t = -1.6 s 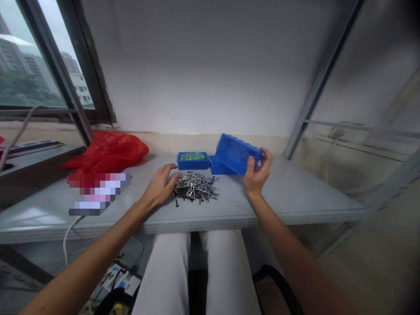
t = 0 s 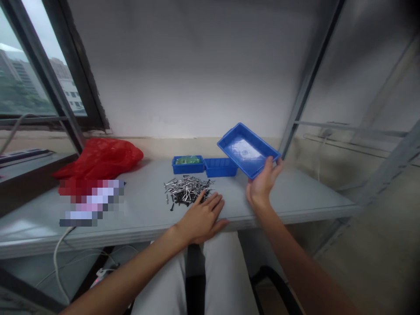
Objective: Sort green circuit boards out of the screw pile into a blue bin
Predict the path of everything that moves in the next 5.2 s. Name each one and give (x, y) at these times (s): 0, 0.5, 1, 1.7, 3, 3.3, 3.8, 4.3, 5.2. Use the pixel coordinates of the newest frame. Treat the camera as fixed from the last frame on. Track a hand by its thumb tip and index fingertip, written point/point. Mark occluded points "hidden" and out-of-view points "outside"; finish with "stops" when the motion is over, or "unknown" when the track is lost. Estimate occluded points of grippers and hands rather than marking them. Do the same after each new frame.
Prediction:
blue plastic bin: (249, 151) (194, 149) (153, 161) (154, 173) stops
left hand: (229, 223)/(228, 203) (203, 203)/(207, 190) (152, 168)/(155, 168) (148, 175)/(152, 175) (150, 177)/(156, 174) (152, 176)/(158, 172) (164, 173)/(165, 171) (167, 174)/(167, 172) (184, 195)/(184, 190)
right hand: (272, 159)/(275, 154) (212, 141)/(216, 142) unknown

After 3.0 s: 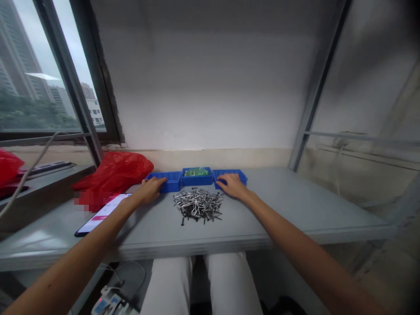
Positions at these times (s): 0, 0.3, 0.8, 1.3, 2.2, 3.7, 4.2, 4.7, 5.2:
left hand: (160, 188)/(166, 186) (163, 187)/(168, 183) (174, 185)/(175, 182) (178, 185)/(177, 184) (194, 208)/(193, 203) (203, 214)/(200, 190) unknown
right hand: (217, 182)/(216, 182) (217, 181)/(216, 182) (217, 181)/(217, 181) (216, 179)/(217, 181) (200, 206)/(197, 201) (202, 222)/(196, 193) (203, 221)/(197, 192) (205, 220)/(198, 192) (205, 211)/(201, 190)

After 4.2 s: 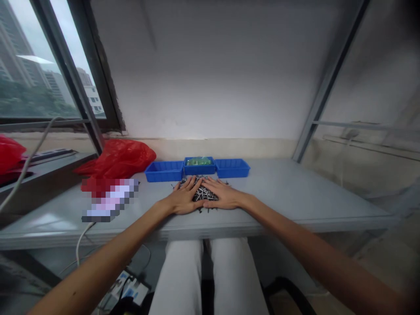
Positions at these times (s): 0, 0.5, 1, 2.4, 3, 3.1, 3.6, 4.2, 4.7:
right hand: (205, 209)/(199, 182) (207, 208)/(201, 181) (207, 199)/(203, 179) (208, 195)/(205, 181) (197, 189)/(196, 177) (197, 189)/(196, 178) (208, 171)/(201, 170) (209, 211)/(202, 181) (208, 182)/(206, 164)

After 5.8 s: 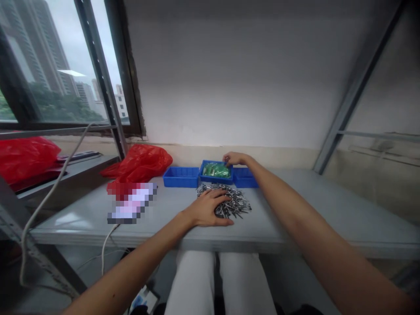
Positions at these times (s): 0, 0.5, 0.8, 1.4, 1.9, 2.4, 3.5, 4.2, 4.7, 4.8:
heap of green circuit boards: (216, 170) (216, 172) (217, 171) (221, 178) (223, 182) (224, 188) (224, 188) (224, 189) (219, 188) (219, 188)
left hand: (233, 227)/(233, 200) (233, 226)/(233, 200) (233, 222)/(233, 198) (220, 194)/(221, 176) (224, 199)/(223, 175) (224, 202)/(220, 178) (225, 206)/(222, 187) (226, 202)/(224, 185) (195, 175)/(198, 177) (196, 176)/(199, 180)
right hand: (228, 167)/(223, 165) (227, 167)/(220, 165) (227, 165)/(217, 160) (228, 163)/(221, 157) (233, 166)/(221, 154) (234, 176)/(224, 157) (220, 158)/(218, 153) (230, 166)/(228, 163) (242, 181)/(239, 180) (241, 181)/(237, 180)

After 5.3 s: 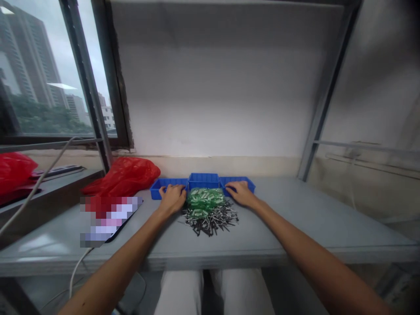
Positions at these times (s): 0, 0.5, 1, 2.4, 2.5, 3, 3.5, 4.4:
left hand: (185, 189)/(188, 190) (186, 183)/(187, 178) (189, 181)/(193, 182) (207, 203)/(210, 193) (207, 202)/(210, 192) (199, 206)/(201, 191) (199, 205)/(200, 198) (202, 202)/(201, 191)
right hand: (226, 189)/(223, 188) (223, 186)/(221, 183) (222, 183)/(216, 176) (211, 203)/(210, 190) (212, 202)/(210, 189) (217, 202)/(216, 193) (224, 199)/(221, 192) (230, 187)/(232, 191)

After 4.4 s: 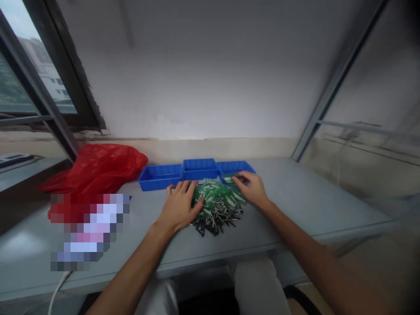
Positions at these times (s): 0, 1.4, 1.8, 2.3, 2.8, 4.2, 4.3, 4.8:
small green circuit board: (230, 179) (210, 160) (206, 168) (208, 172) (208, 169) (204, 170) (204, 170) (208, 171)
left hand: (203, 198)/(201, 183) (205, 166)/(203, 166) (202, 171)/(199, 175) (200, 172)/(202, 169) (203, 171)/(201, 166) (205, 173)/(198, 162) (205, 174)/(199, 163) (206, 175)/(202, 174)
right hand: (234, 178)/(235, 181) (212, 160)/(214, 162) (212, 168)/(212, 170) (217, 168)/(213, 166) (212, 171)/(213, 160) (209, 173)/(209, 168) (208, 175)/(210, 171) (212, 171)/(214, 169)

